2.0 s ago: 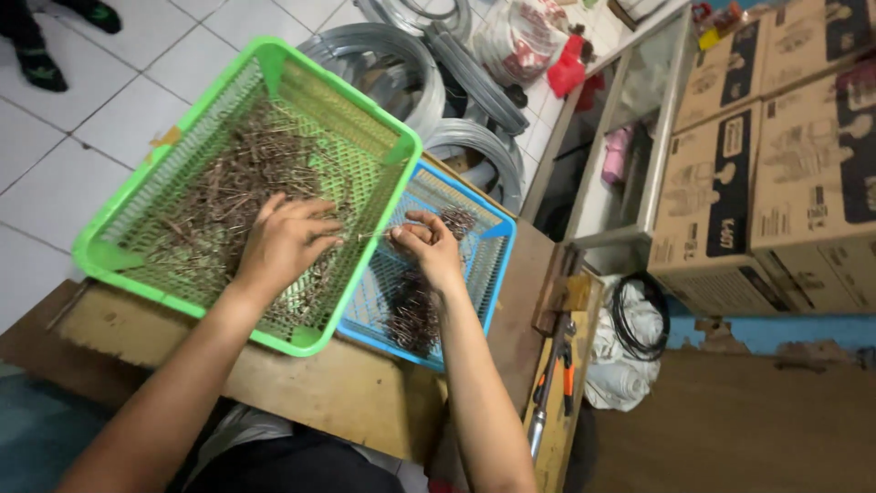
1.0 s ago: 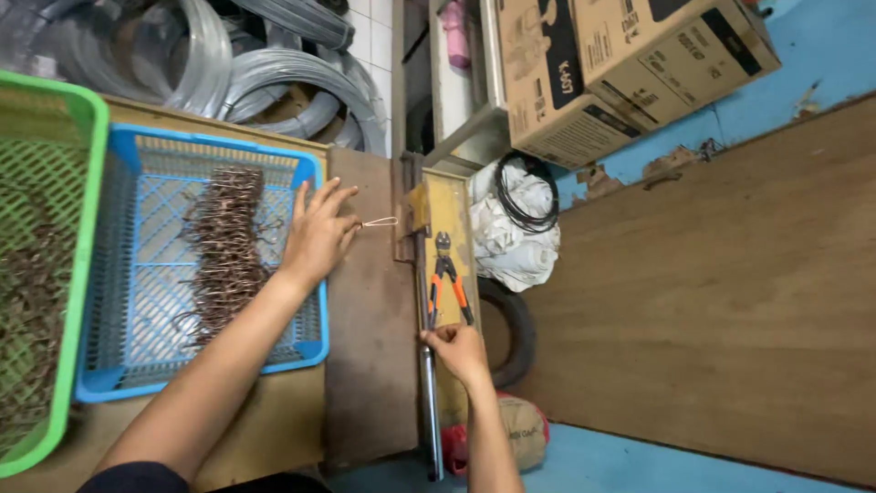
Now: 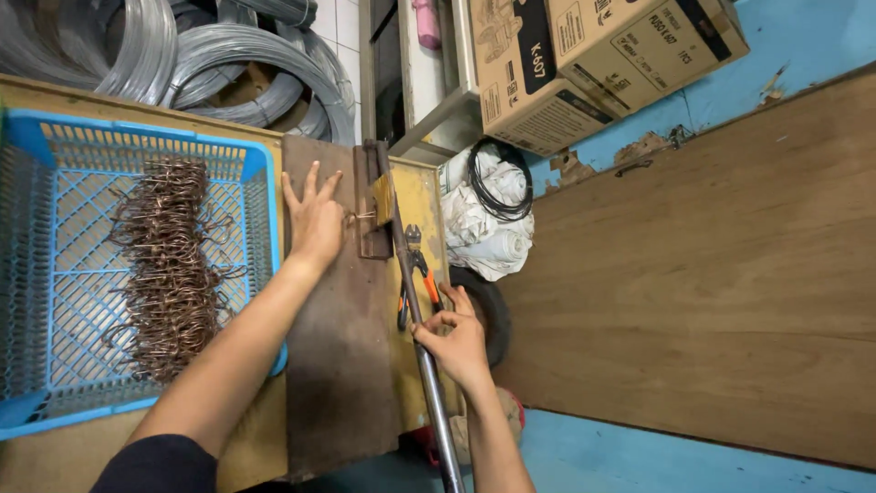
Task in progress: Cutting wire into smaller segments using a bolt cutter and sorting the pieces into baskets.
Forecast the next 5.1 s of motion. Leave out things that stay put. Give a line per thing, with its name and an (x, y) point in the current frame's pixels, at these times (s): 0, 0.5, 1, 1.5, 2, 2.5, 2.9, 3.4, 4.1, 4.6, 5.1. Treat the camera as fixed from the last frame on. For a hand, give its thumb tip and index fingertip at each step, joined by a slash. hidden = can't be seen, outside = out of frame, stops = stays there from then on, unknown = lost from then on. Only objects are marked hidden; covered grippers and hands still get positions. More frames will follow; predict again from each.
bent copper wire piece: (363, 216) (374, 216) (375, 218) (374, 220) (376, 217) (379, 216) (376, 214) (375, 215) (374, 216) (372, 219) (379, 234)
long metal press lever: (416, 318) (405, 315) (399, 317) (399, 314) (399, 305) (395, 304) (393, 295) (393, 299) (393, 303) (390, 310) (418, 315)
left hand: (350, 219)/(345, 221) (368, 221)/(366, 218) (372, 221)/(368, 219) (374, 215)/(370, 221) (370, 213)/(370, 221) (378, 214)/(376, 203) (379, 210)/(376, 203) (377, 211)/(371, 193) (377, 209)/(368, 187) (371, 212)/(367, 215) (374, 228)/(375, 233)
right hand: (415, 331)/(423, 328) (403, 333)/(413, 329) (397, 332)/(400, 335) (406, 287)/(366, 329) (406, 286)/(393, 338) (394, 293)/(373, 336) (398, 288)/(386, 340) (392, 291)/(380, 338) (394, 291)/(375, 337) (385, 328)/(399, 334) (412, 309)/(422, 314)

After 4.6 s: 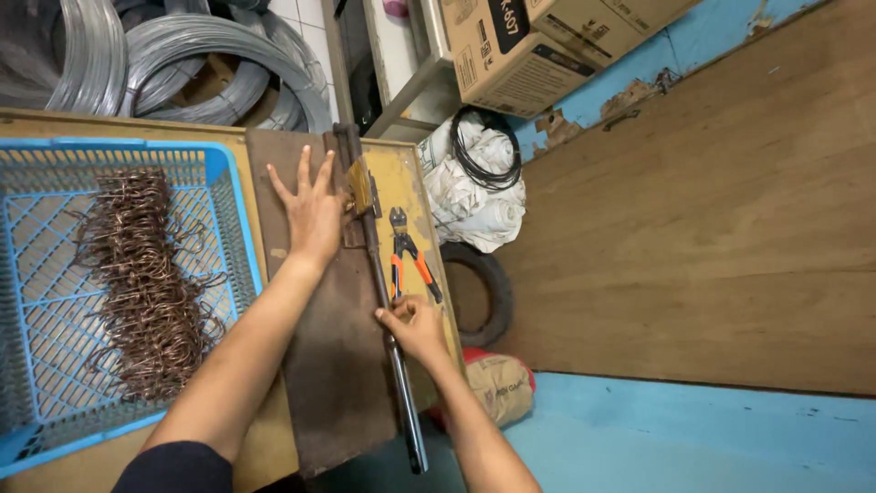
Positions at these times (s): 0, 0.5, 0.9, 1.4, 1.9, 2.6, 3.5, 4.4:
bent copper wire piece: (350, 204) (360, 218) (345, 255) (310, 273) (185, 328) (134, 180) (133, 174) hidden
long metal press lever: (383, 294) (409, 298) (403, 300) (380, 302) (369, 293) stops
left hand: (348, 197)/(345, 200) (353, 213)/(355, 218) (334, 259)/(330, 254) (293, 276)/(291, 273) (167, 334)/(165, 329) (127, 188)/(121, 184) (107, 187)/(113, 180) outside
right hand: (379, 313)/(394, 318) (399, 293)/(412, 297) (396, 303)/(409, 301) (376, 313)/(390, 314) (210, 339)/(200, 321) (156, 189)/(147, 180) (169, 188)/(155, 177) outside

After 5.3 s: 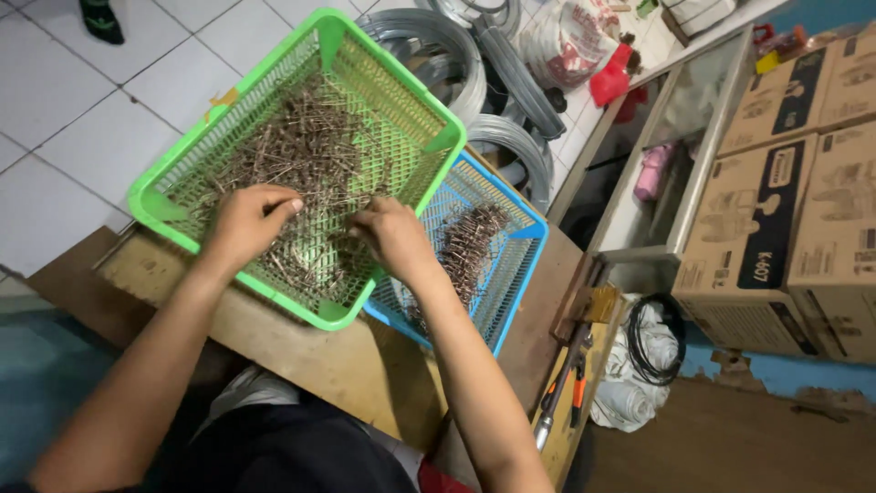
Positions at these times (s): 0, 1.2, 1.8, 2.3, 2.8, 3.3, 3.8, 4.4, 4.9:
bent copper wire piece: (350, 227) (499, 261) (556, 312) (578, 312) (566, 306) (564, 309) (574, 316) (584, 315) (582, 318)
long metal press lever: (561, 383) (561, 383) (561, 383) (566, 398) (589, 408) (594, 411) (593, 412) (584, 405) (582, 403)
left hand: (297, 204)/(301, 198) (475, 265)/(485, 261) (547, 308)/(554, 307) (565, 307)/(565, 303) (553, 300)/(555, 296) (555, 303)/(551, 297) (563, 306)/(565, 300) (588, 312)/(582, 315) (585, 312)/(584, 313)
right hand: (349, 232)/(350, 227) (520, 259)/(511, 264) (565, 318)/(566, 312) (548, 403)/(550, 413) (566, 413)/(569, 424) (571, 423)/(575, 426) (569, 423)/(576, 424) (557, 421)/(564, 423) (557, 411)/(557, 416)

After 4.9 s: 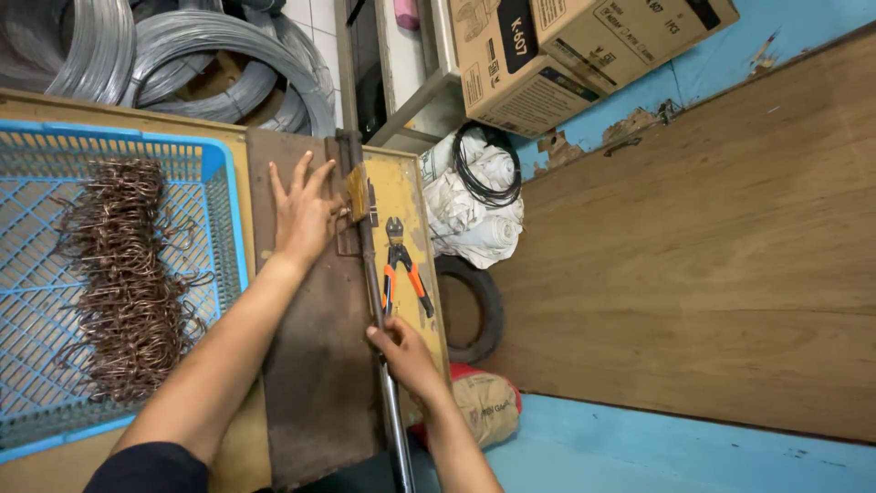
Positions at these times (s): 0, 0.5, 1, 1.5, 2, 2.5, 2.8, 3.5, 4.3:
bent copper wire piece: (346, 211) (346, 209) (350, 206) (348, 204) (346, 208) (346, 207) (345, 214) (350, 228) (346, 237)
long metal press lever: (378, 310) (375, 305) (371, 294) (371, 283) (371, 294) (374, 303) (390, 304) (404, 306) (398, 308)
left hand: (344, 203)/(346, 205) (350, 200)/(346, 201) (351, 207)/(346, 197) (346, 203)/(348, 197) (345, 213)/(346, 203) (347, 197)/(342, 204) (345, 215)/(346, 211) (355, 247)/(343, 238) (333, 243)/(329, 239)
right hand: (369, 329)/(377, 330) (384, 285)/(355, 339) (378, 289)/(360, 345) (373, 291)/(357, 344) (371, 292)/(356, 345) (370, 332)/(383, 336) (383, 321)/(396, 327) (400, 315)/(410, 317) (393, 320)/(404, 320)

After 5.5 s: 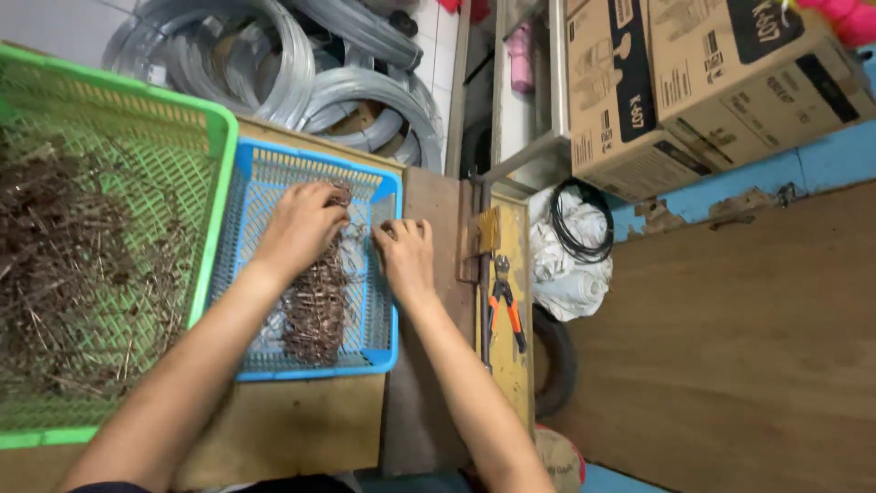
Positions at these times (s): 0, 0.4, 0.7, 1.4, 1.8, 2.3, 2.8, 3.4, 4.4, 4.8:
bent copper wire piece: (356, 229) (337, 235) hidden hidden hidden hidden hidden hidden hidden hidden
bent copper wire piece: hidden hidden hidden hidden (124, 238) (139, 247) (311, 258) (444, 265) (449, 247) (463, 244)
long metal press lever: (486, 312) (486, 312) (486, 312) (486, 312) (486, 312) (486, 312) (486, 312) (478, 329) (510, 341) (503, 341)
left hand: (343, 226)/(341, 219) (323, 230)/(323, 222) (299, 251)/(306, 243) (82, 293)/(81, 277) (85, 287)/(78, 273) (130, 246)/(134, 236) (280, 272)/(288, 260) (423, 268)/(425, 265) (447, 245)/(444, 241) (463, 241)/(455, 239)
right hand: (373, 244)/(371, 234) (347, 241)/(357, 240) (324, 230)/(324, 226) (172, 236)/(163, 235) (124, 233)/(120, 215) (138, 254)/(146, 247) (337, 240)/(336, 251) (479, 335)/(488, 341) (513, 351)/(522, 358) (505, 355)/(514, 358)

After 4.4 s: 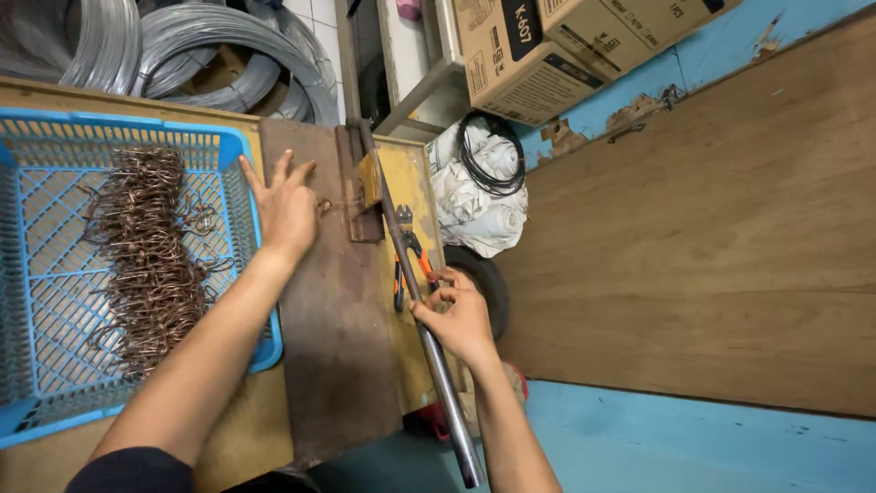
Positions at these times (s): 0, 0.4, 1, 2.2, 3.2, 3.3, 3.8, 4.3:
bent copper wire piece: (333, 205) (349, 199) (357, 210) (361, 208) (359, 203) stops
long metal press lever: (415, 296) (408, 297) (400, 300) (392, 295) (385, 289) stops
left hand: (329, 203)/(325, 200) (347, 196)/(339, 195) (356, 207)/(354, 202) (360, 208)/(358, 206) (360, 205)/(358, 203) (363, 198)/(374, 180) (357, 206)/(361, 206) (356, 194)/(359, 196)
right hand: (413, 307)/(424, 312) (406, 313)/(418, 314) (398, 317)/(409, 316) (400, 272)/(376, 326) (387, 277)/(369, 324) stops

